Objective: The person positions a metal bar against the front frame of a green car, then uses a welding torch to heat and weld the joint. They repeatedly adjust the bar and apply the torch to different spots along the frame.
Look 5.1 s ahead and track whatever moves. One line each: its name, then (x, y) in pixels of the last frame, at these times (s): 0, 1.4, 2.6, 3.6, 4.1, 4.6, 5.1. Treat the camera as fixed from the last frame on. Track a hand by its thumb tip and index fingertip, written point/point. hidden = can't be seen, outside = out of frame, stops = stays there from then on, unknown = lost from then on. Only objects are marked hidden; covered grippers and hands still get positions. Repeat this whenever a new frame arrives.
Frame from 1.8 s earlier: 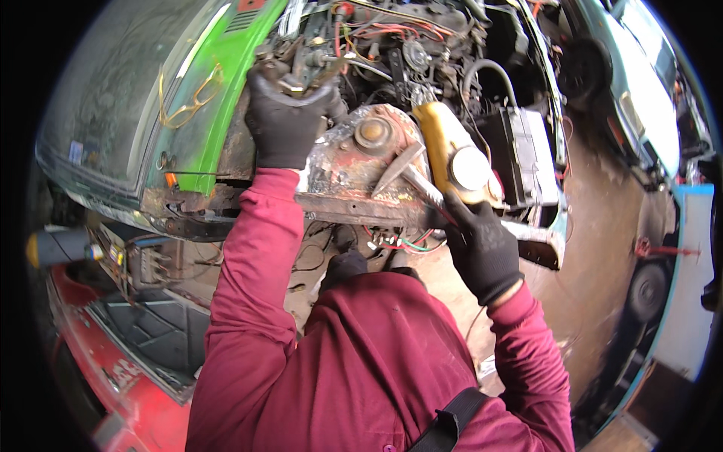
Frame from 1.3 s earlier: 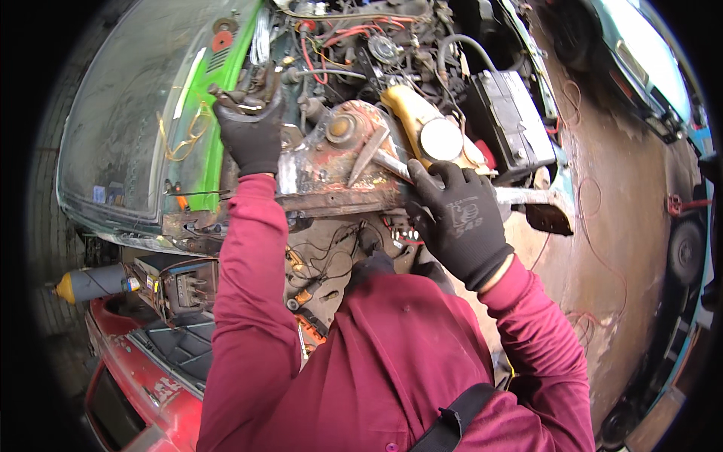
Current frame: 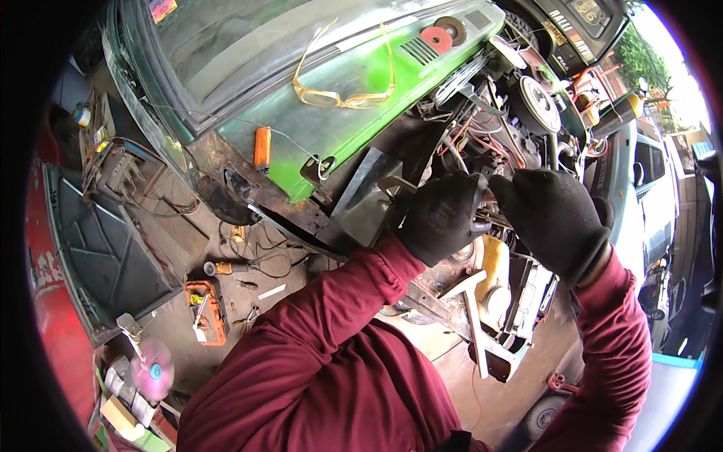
large C-clamp locking pliers: (480, 199) (491, 214) (481, 210) (457, 204) (447, 203) stops
left hand: (488, 223)/(484, 192) (491, 232)/(491, 206) (488, 215)/(476, 174) (373, 278)/(367, 253) (312, 248)/(320, 221) (325, 189)/(345, 176) (321, 183)/(346, 173)
right hand: (510, 209)/(501, 188) (506, 226)/(524, 211) (587, 182)/(515, 187) (574, 157)/(526, 197) (563, 162)/(525, 198) (561, 166)/(528, 204) (561, 170)/(521, 214)

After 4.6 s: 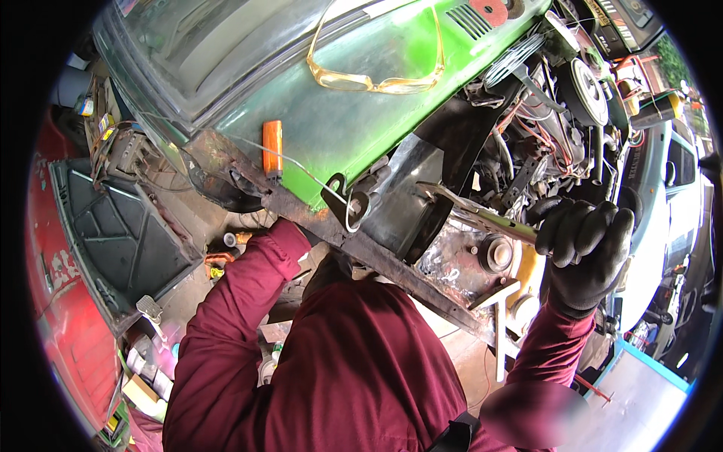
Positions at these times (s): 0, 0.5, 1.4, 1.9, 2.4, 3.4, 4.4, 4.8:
steel hammer: (500, 325) (500, 325) (500, 325) (500, 325) (500, 325) (498, 338) (481, 315) (482, 296)
large C-clamp locking pliers: (495, 223) (496, 222) (493, 221) (495, 217) (509, 229) stops
left hand: (353, 180)/(375, 161) (347, 172)/(376, 159) (355, 215)/(378, 181) (356, 216)/(380, 186) (350, 192)/(374, 164) (399, 237)/(376, 220) (397, 218)/(368, 218) (339, 267)/(329, 260)
right hand: (632, 217)/(588, 252) (632, 224)/(579, 265) (633, 230)/(574, 282) (637, 231)/(585, 267) (626, 240)/(591, 191) (514, 384)/(524, 373) (488, 364)/(508, 344) (490, 348)/(506, 323)

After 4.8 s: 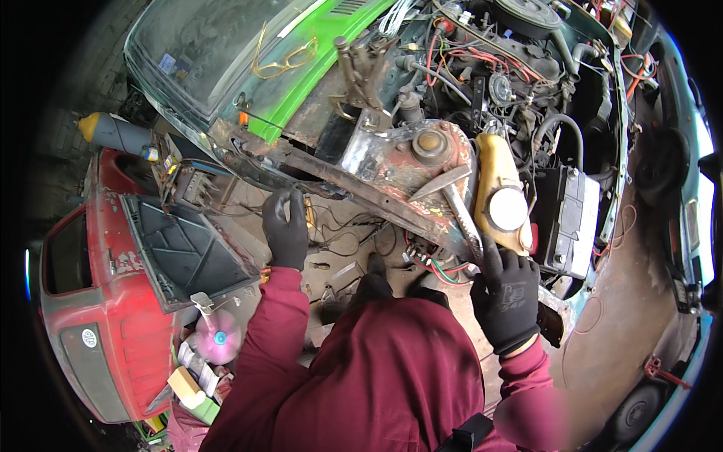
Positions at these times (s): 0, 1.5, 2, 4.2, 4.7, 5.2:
steel hammer: (463, 219) (372, 158) (417, 178) hidden hidden hidden
silver locking pliers: hidden hidden hidden (350, 289) (368, 288) (362, 322)
left hand: (299, 191)/(295, 190) (343, 175)/(329, 166) (344, 174)/(330, 166) (360, 286)/(357, 282) (362, 286)/(361, 284) (360, 325)/(358, 316)
right hand: (484, 279)/(489, 236) (391, 204)/(372, 161) (428, 238)/(419, 185) unknown

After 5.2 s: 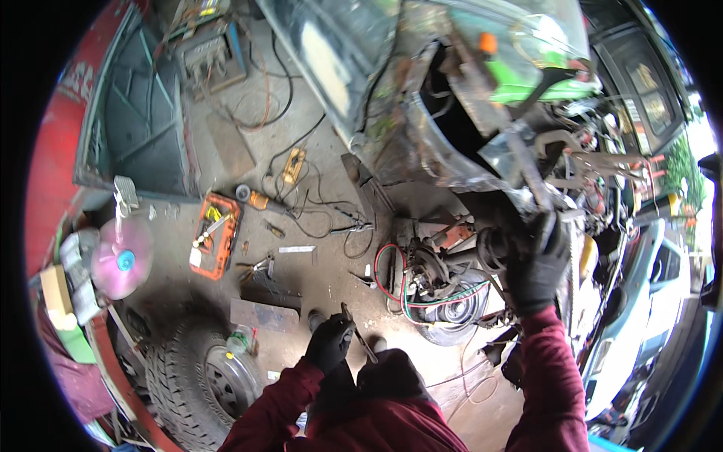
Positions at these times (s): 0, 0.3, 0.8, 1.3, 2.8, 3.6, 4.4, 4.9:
silver locking pliers: (356, 333) (372, 340) (458, 281) (485, 240) (479, 234) (463, 178) (460, 186) (453, 204)
left hand: (347, 335)/(352, 324) (367, 342)/(375, 329) (430, 331)/(459, 322) (441, 307)/(468, 296) (497, 193)/(508, 200) (451, 121)/(460, 111) (448, 137)/(455, 130) (454, 161)/(456, 158)
right hand: (516, 240)/(548, 211) (504, 241)/(534, 206) (468, 295)/(468, 265) (478, 253)/(469, 228) (458, 290)/(444, 273) (472, 264)/(449, 276) (472, 270)/(442, 288) (442, 279)/(464, 255)

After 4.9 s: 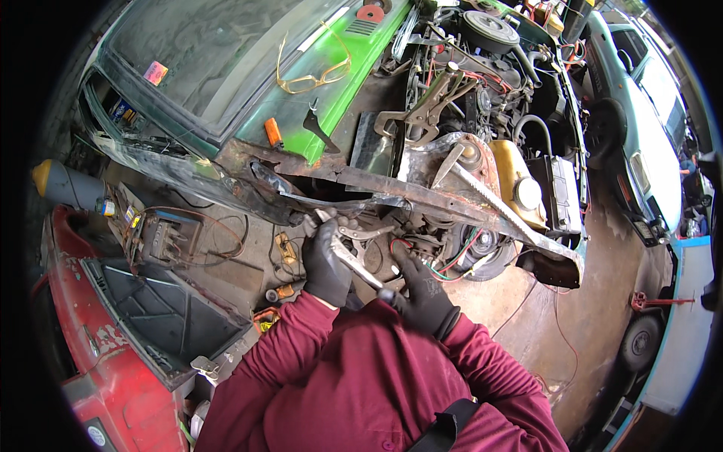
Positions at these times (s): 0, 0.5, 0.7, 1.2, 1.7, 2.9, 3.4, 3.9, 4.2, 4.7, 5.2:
silver locking pliers: (350, 249) (390, 246) (390, 234) (382, 227) (385, 225) (387, 242) (394, 240) (390, 246) stops
left hand: (329, 223)/(332, 214) (398, 241)/(396, 239) (399, 237)/(397, 235) (387, 226)/(394, 227) (388, 220)/(393, 234) (392, 224)/(399, 236) (397, 223)/(404, 235) (400, 232)/(405, 235) (393, 227)/(403, 232) (393, 230)/(397, 235) (390, 228)/(396, 236)
right hand: (379, 296)/(394, 259) (383, 279)/(393, 243) (379, 260)/(386, 242) (367, 243)/(376, 232) (375, 238)/(386, 225) (377, 284)/(386, 276) (378, 268)/(388, 262) (376, 293)/(388, 299) (382, 291)/(371, 301) (369, 277)/(385, 263) (366, 279)/(377, 270)

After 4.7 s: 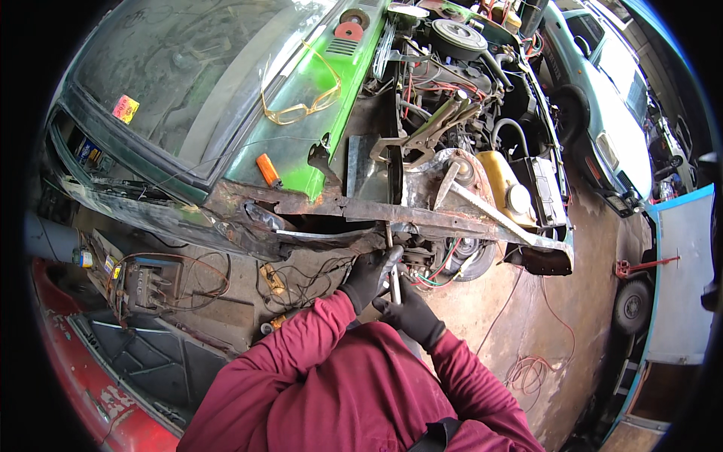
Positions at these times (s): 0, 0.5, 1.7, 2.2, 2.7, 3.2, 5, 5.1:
left hand: (396, 253)/(399, 256) (392, 251)/(398, 257) (345, 215)/(344, 196) (336, 206)/(335, 189) (339, 201)/(337, 184) (317, 315)/(309, 304) (447, 279)/(441, 275) (444, 278)/(439, 275)
right hand: (379, 302)/(390, 284) (375, 303)/(383, 293) (465, 200)/(481, 175) (460, 202)/(470, 176) (459, 201)/(472, 175) (457, 199)/(466, 171) (509, 343)/(506, 329) (509, 342)/(506, 328)

